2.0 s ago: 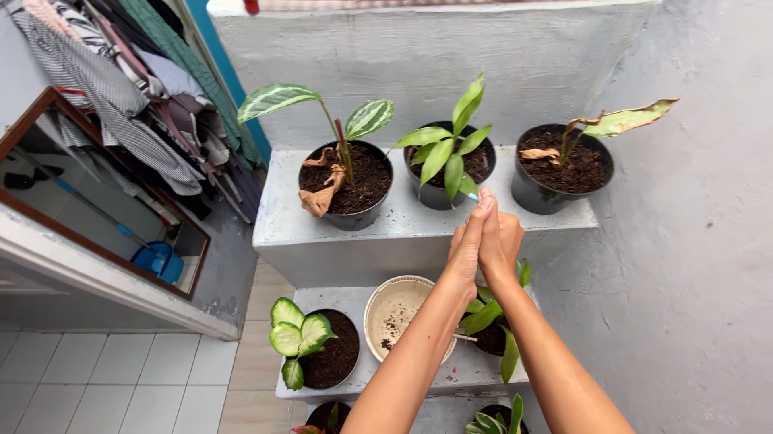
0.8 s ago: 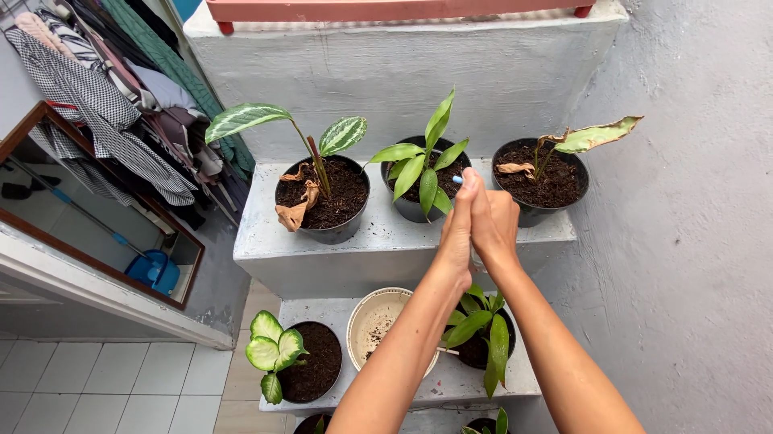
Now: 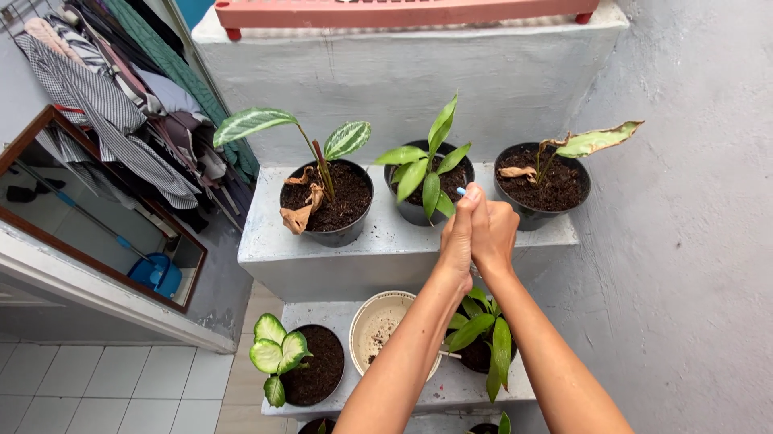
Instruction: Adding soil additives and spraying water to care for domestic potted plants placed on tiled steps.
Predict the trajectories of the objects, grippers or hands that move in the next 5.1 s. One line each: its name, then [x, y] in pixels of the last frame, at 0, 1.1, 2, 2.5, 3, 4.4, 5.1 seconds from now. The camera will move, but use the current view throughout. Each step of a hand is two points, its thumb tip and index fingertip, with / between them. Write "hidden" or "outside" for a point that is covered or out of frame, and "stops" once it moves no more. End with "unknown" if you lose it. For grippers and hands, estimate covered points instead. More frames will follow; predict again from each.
small clear spray bottle with blue nozzle: [472, 217] [496, 182] [507, 208] [494, 214] [485, 222] [438, 260] [428, 249]
left hand: [471, 192]/[487, 202] [499, 158]/[513, 170] [512, 186]/[515, 199] [498, 191]/[506, 200] [483, 202]/[496, 204] [408, 225]/[438, 260] [420, 225]/[436, 231]
right hand: [473, 187]/[477, 226] [498, 152]/[501, 189] [512, 176]/[511, 215] [498, 182]/[499, 218] [488, 192]/[490, 226] [446, 215]/[433, 251] [422, 213]/[428, 242]

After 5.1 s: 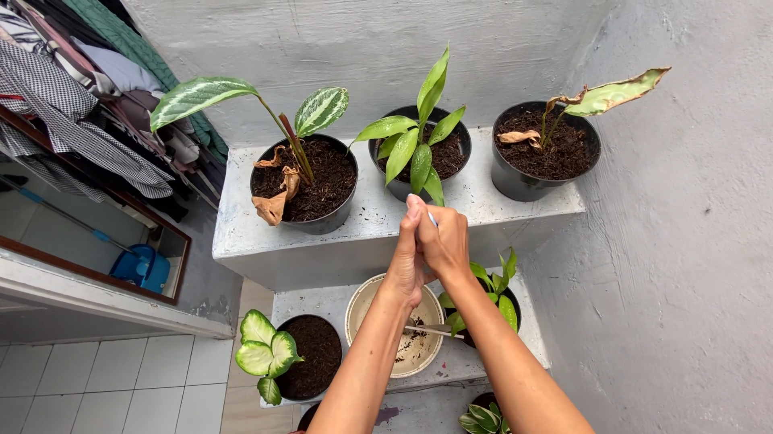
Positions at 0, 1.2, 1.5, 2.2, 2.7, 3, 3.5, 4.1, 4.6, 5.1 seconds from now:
small clear spray bottle with blue nozzle: [425, 239] [445, 211] [448, 211] [458, 213] [464, 229] [505, 233] [574, 218] [617, 190] [646, 177] [598, 187]
left hand: [414, 214]/[432, 214] [440, 184]/[462, 192] [446, 184]/[465, 186] [461, 195]/[477, 193] [466, 210]/[478, 210] [510, 219]/[519, 215] [585, 202]/[576, 218] [630, 173]/[607, 207] [663, 162]/[655, 174] [615, 168]/[612, 183]
right hand: [416, 199]/[424, 230] [440, 171]/[442, 209] [449, 173]/[450, 206] [465, 181]/[454, 211] [470, 199]/[465, 231] [510, 208]/[490, 240] [591, 190]/[555, 221] [639, 161]/[596, 196] [676, 146]/[621, 185] [614, 158]/[580, 194]

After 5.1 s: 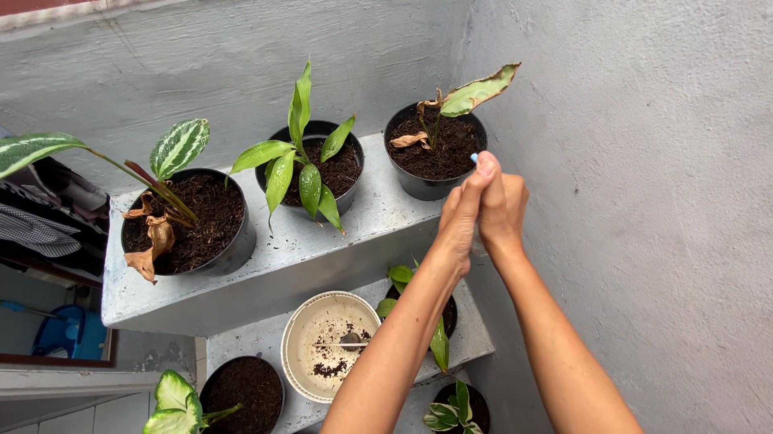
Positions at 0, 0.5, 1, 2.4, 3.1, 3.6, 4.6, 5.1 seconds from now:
small clear spray bottle with blue nozzle: [482, 188] [471, 203] [469, 198] [499, 209] [458, 205] [463, 203] [492, 199] [497, 203]
left hand: [485, 171]/[500, 179] [472, 185]/[478, 193] [471, 179]/[468, 189] [501, 187]/[509, 210] [457, 183]/[473, 193] [464, 181]/[471, 193] [495, 177]/[492, 185] [498, 179]/[502, 188]
right hand: [488, 158]/[471, 195] [475, 172]/[471, 212] [474, 166]/[473, 210] [505, 179]/[485, 211] [461, 175]/[462, 210] [468, 173]/[466, 213] [500, 167]/[493, 207] [502, 172]/[500, 210]

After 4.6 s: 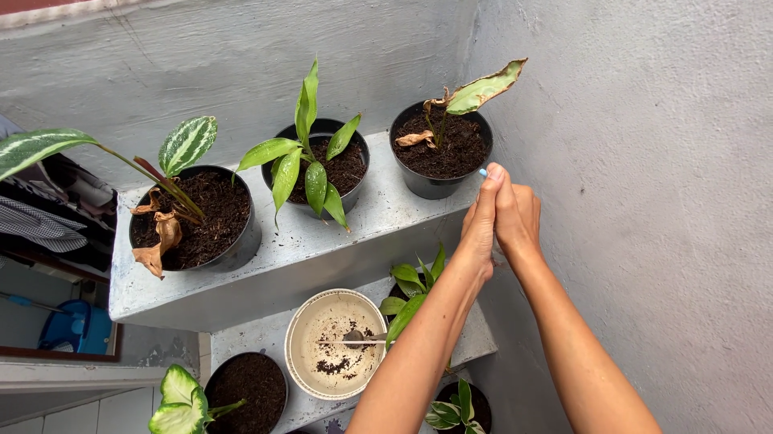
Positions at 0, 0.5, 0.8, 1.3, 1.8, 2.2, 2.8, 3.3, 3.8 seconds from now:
small clear spray bottle with blue nozzle: [493, 200] [497, 204] [509, 181] [515, 176] [497, 188] [478, 198] [493, 210] [501, 214] [500, 216]
left hand: [495, 179]/[493, 186] [498, 180]/[502, 190] [517, 168]/[515, 174] [521, 159]/[532, 158] [504, 171]/[507, 174] [478, 180]/[494, 197] [494, 194]/[502, 196] [503, 200]/[508, 207] [506, 199]/[516, 211]
right hand: [500, 169]/[493, 208] [502, 173]/[501, 212] [523, 149]/[494, 188] [526, 142]/[499, 184] [511, 155]/[486, 188] [482, 167]/[471, 204] [497, 181]/[497, 223] [507, 187]/[506, 226] [507, 187]/[507, 227]

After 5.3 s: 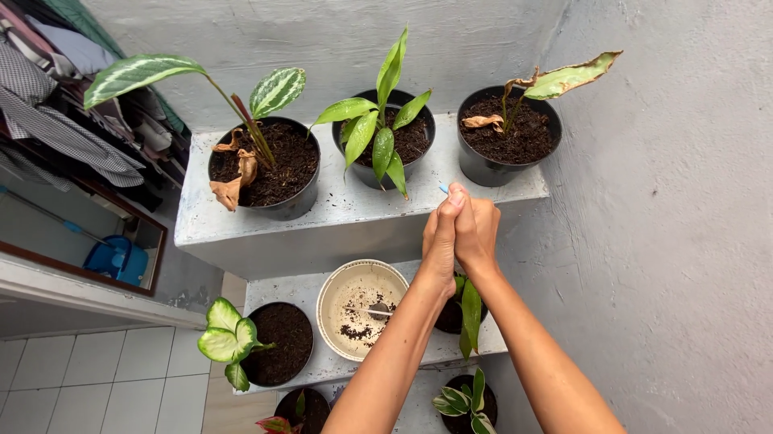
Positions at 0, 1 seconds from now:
small clear spray bottle with blue nozzle: [455, 218] [405, 297]
left hand: [455, 198]/[467, 197] [419, 317]/[418, 295]
right hand: [455, 187]/[457, 221] [409, 253]/[398, 284]

